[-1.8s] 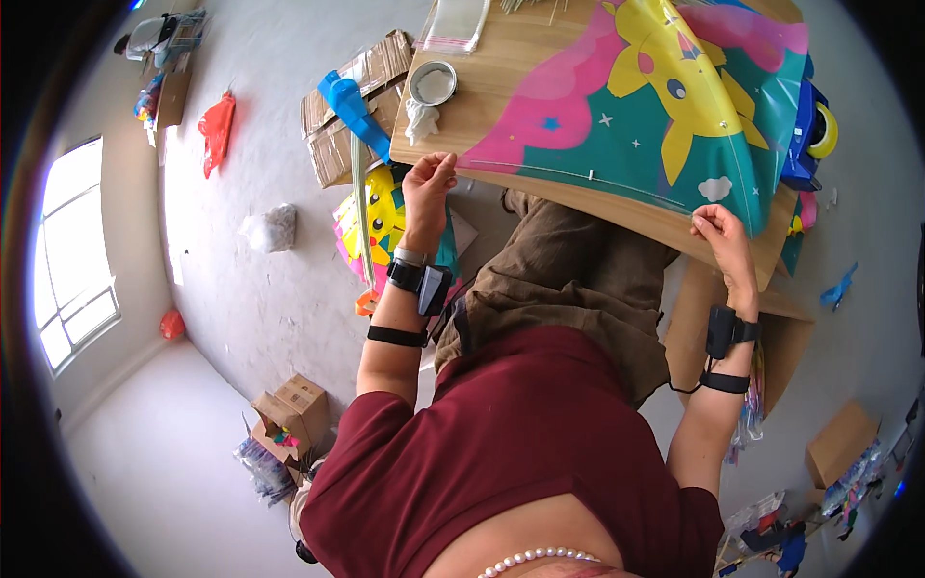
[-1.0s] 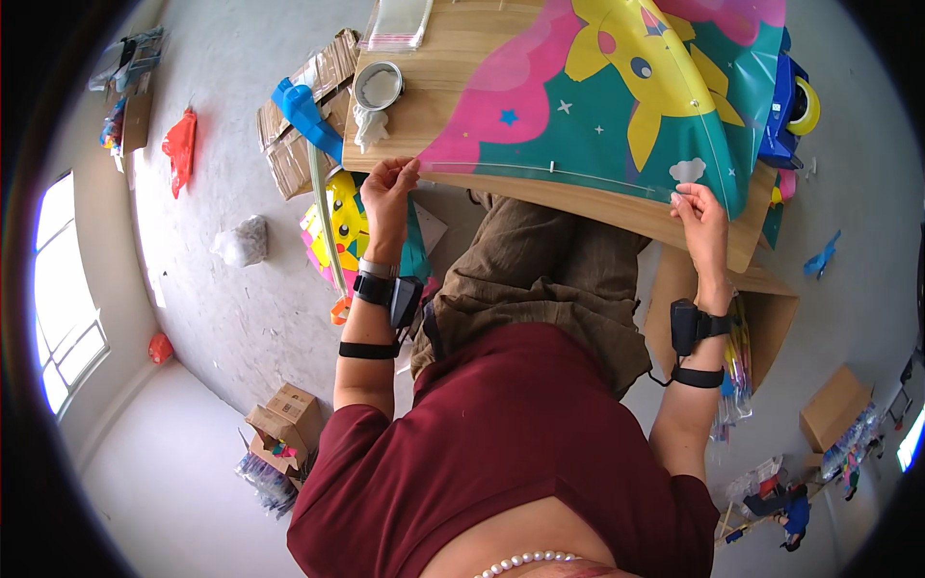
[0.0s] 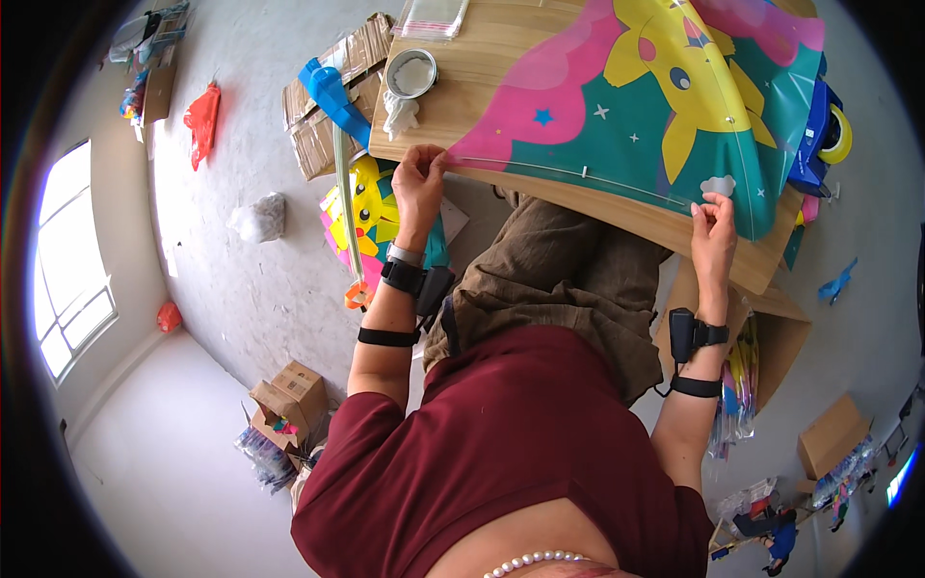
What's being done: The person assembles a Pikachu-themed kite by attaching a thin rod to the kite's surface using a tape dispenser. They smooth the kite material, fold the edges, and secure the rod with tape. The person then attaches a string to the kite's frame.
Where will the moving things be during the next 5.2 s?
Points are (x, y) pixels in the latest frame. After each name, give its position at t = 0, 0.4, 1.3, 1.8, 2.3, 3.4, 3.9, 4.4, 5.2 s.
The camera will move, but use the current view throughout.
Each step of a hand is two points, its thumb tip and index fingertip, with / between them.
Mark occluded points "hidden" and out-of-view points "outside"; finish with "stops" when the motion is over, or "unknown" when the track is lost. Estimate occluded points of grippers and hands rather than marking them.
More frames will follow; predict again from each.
thin pale kite rod: (577, 172) (575, 172) (575, 174) (575, 173) (576, 172) (575, 163) (581, 155) (577, 149) (572, 165)
left hand: (443, 153)/(441, 153) (444, 153)/(441, 153) (446, 153)/(442, 153) (447, 153)/(443, 152) (450, 152)/(445, 151) (454, 145)/(441, 142) (458, 143)/(431, 142) (438, 135)/(420, 133) (511, 201)/(519, 154)
right hand: (697, 205)/(707, 196) (697, 204)/(707, 198) (696, 203)/(706, 197) (694, 204)/(705, 197) (691, 203)/(702, 195) (691, 195)/(701, 189) (694, 187)/(712, 189) (701, 186)/(715, 191) (575, 214)/(582, 171)

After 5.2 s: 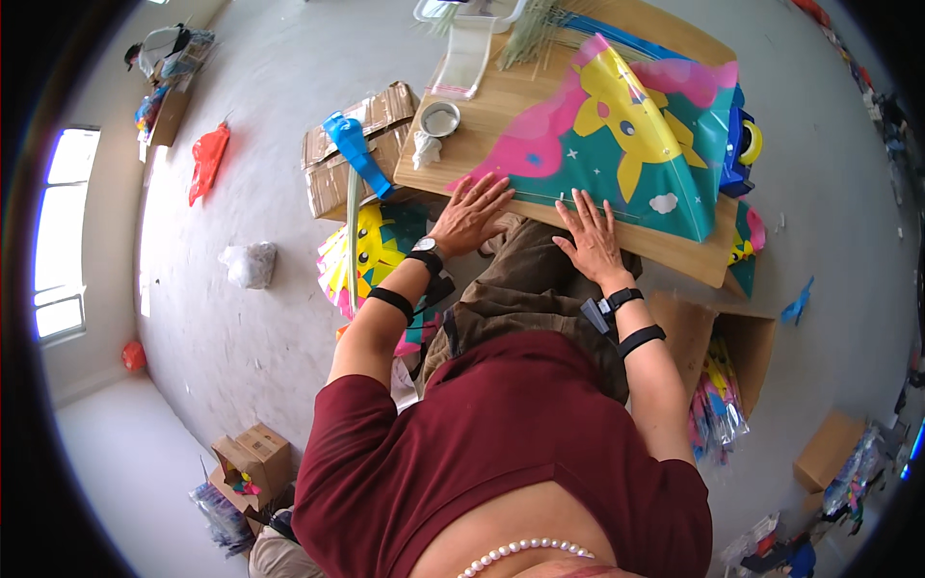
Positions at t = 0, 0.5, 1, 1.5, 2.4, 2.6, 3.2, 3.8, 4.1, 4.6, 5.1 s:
left hand: (504, 230)/(512, 189) (455, 224)/(471, 187) (493, 226)/(495, 186) (485, 221)/(474, 181) (491, 214)/(484, 176) (501, 214)/(491, 174) (501, 214)/(491, 174) (500, 214)/(491, 174) (498, 213)/(489, 174) (506, 212)/(493, 170) (545, 234)/(554, 208)

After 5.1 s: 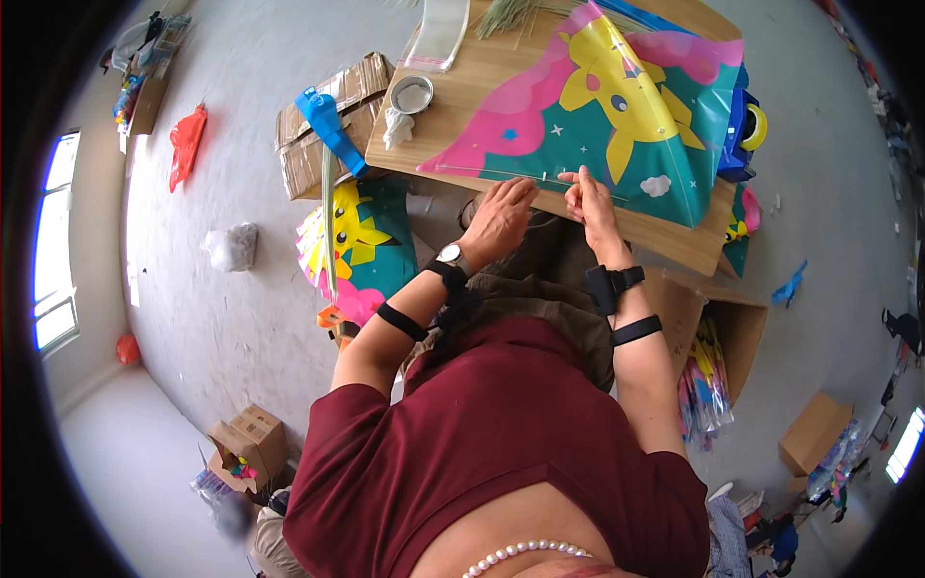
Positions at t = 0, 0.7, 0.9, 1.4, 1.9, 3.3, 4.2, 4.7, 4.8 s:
left hand: (526, 215)/(536, 188) (531, 218)/(544, 192) (532, 216)/(545, 193) (532, 214)/(549, 188) (531, 215)/(549, 189) (527, 216)/(551, 188) (530, 210)/(554, 187) (508, 207)/(523, 184) (507, 208)/(522, 184)
right hand: (584, 166)/(561, 180) (576, 171)/(553, 185) (575, 173)/(552, 185) (574, 174)/(553, 183) (564, 175)/(552, 181) (551, 172)/(561, 162) (552, 175)/(573, 145) (703, 170)/(701, 169) (714, 173)/(712, 172)

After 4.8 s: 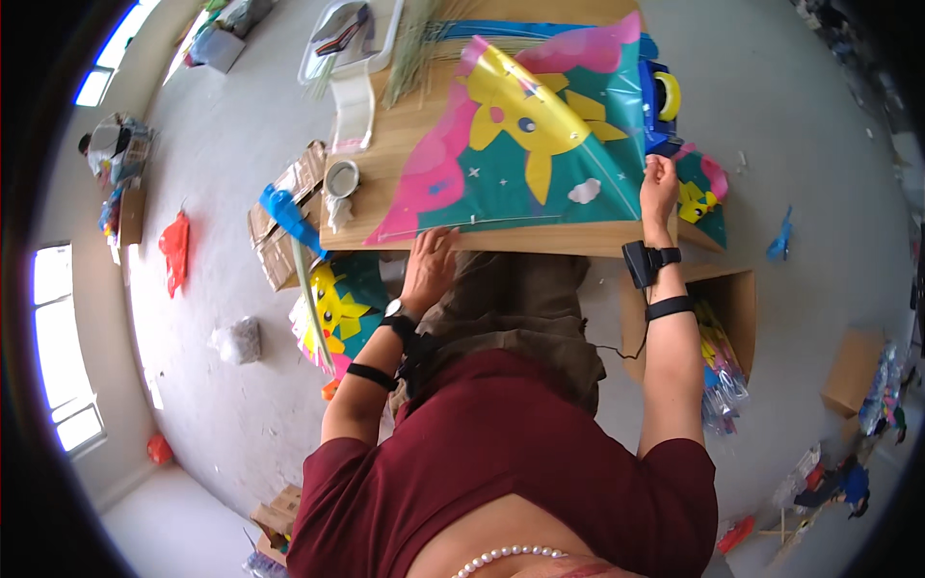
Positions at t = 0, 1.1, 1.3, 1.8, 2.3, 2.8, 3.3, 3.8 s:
right hand: (648, 157)/(647, 157) (681, 145)/(678, 147) (676, 149)/(674, 149) (662, 170)/(663, 171) (572, 178)/(548, 189) (489, 205)/(474, 221) stops

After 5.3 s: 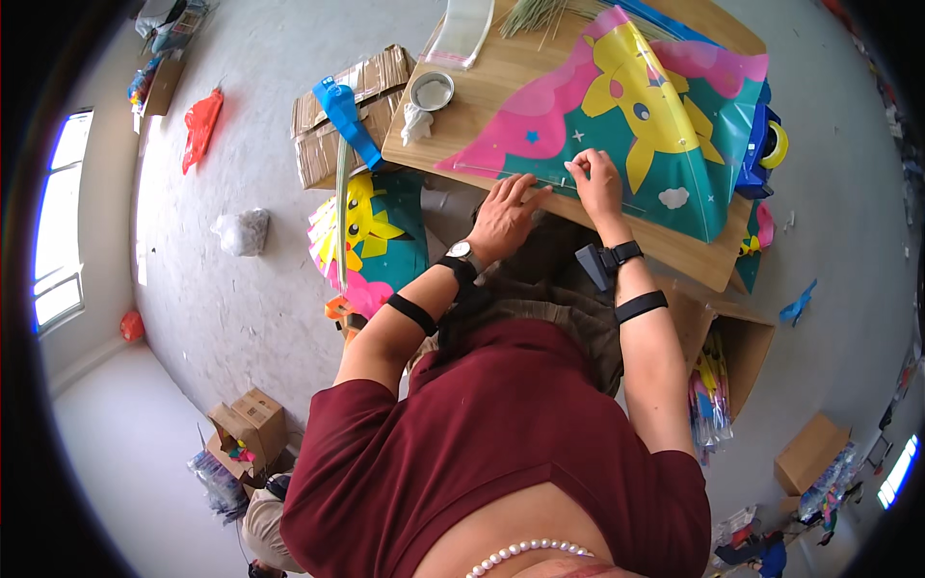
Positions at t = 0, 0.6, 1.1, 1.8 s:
thin pale kite rod: (552, 182) (552, 182) (552, 182) (517, 104)
left hand: (526, 215)/(552, 189) (523, 215)/(549, 189) (523, 209)/(525, 213) (542, 95)/(543, 92)
right hand: (562, 166)/(576, 166) (549, 168)/(575, 159) (589, 211)/(600, 197) (659, 184)/(678, 169)

